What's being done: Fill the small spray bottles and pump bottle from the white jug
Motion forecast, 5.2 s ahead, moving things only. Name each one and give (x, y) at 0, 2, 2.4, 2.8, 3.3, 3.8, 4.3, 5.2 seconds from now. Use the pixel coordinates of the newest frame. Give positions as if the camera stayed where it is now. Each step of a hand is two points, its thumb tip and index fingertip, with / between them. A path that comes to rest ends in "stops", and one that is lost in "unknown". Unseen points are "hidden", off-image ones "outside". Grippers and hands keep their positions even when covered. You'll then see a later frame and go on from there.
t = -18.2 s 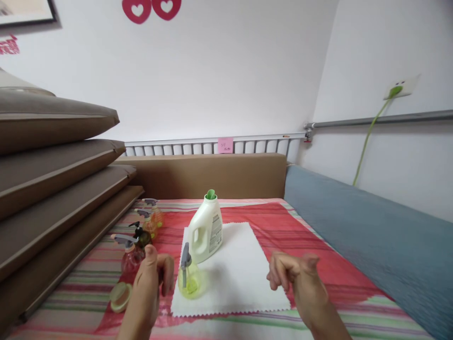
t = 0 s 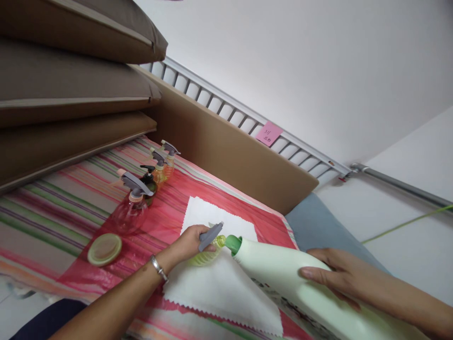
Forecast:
grey spray head with pale green trigger: (210, 235) (205, 231) (206, 231) (206, 232) (228, 224) (278, 236) (231, 232) (232, 235)
white jug with green spout: (308, 288) (254, 237) (244, 230) (242, 224) stops
left hand: (217, 249)/(209, 244) (214, 243)/(209, 239) (216, 242)/(209, 238) (216, 244)/(209, 240) (214, 248)/(214, 230) (213, 250)/(213, 229) (213, 251)/(213, 230) (225, 250)/(221, 231)
right hand: (304, 262)/(314, 276) (281, 248)/(266, 257) (260, 240)/(247, 247) (239, 252)/(239, 234) (235, 227)/(228, 225) (279, 240)/(276, 243) (232, 236)/(230, 236) (231, 237)/(228, 235)

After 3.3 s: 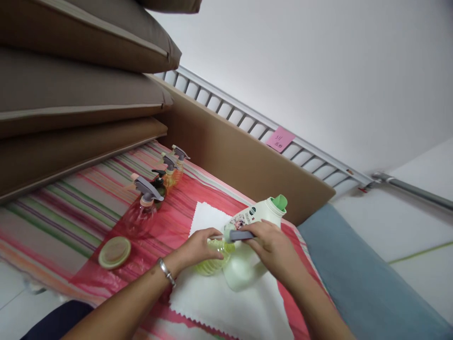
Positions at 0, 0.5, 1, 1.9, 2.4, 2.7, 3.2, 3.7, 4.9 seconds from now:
grey spray head with pale green trigger: (239, 235) (297, 253) (242, 243) (243, 246) (240, 248) stops
left hand: (224, 260)/(223, 239) (223, 261)/(223, 239) (222, 263)/(222, 239) (236, 262)/(231, 241) (238, 267)/(234, 243) (235, 263)/(234, 243) (239, 268)/(237, 249) (232, 258)/(232, 245) (230, 266)/(231, 244)
right hand: (247, 238)/(240, 236) (298, 259)/(294, 261) (243, 248)/(241, 247) (242, 249)/(238, 246) (241, 252)/(236, 249) (240, 253)/(236, 250) (237, 253)/(232, 249) (236, 247)/(235, 249) (227, 253)/(230, 236)

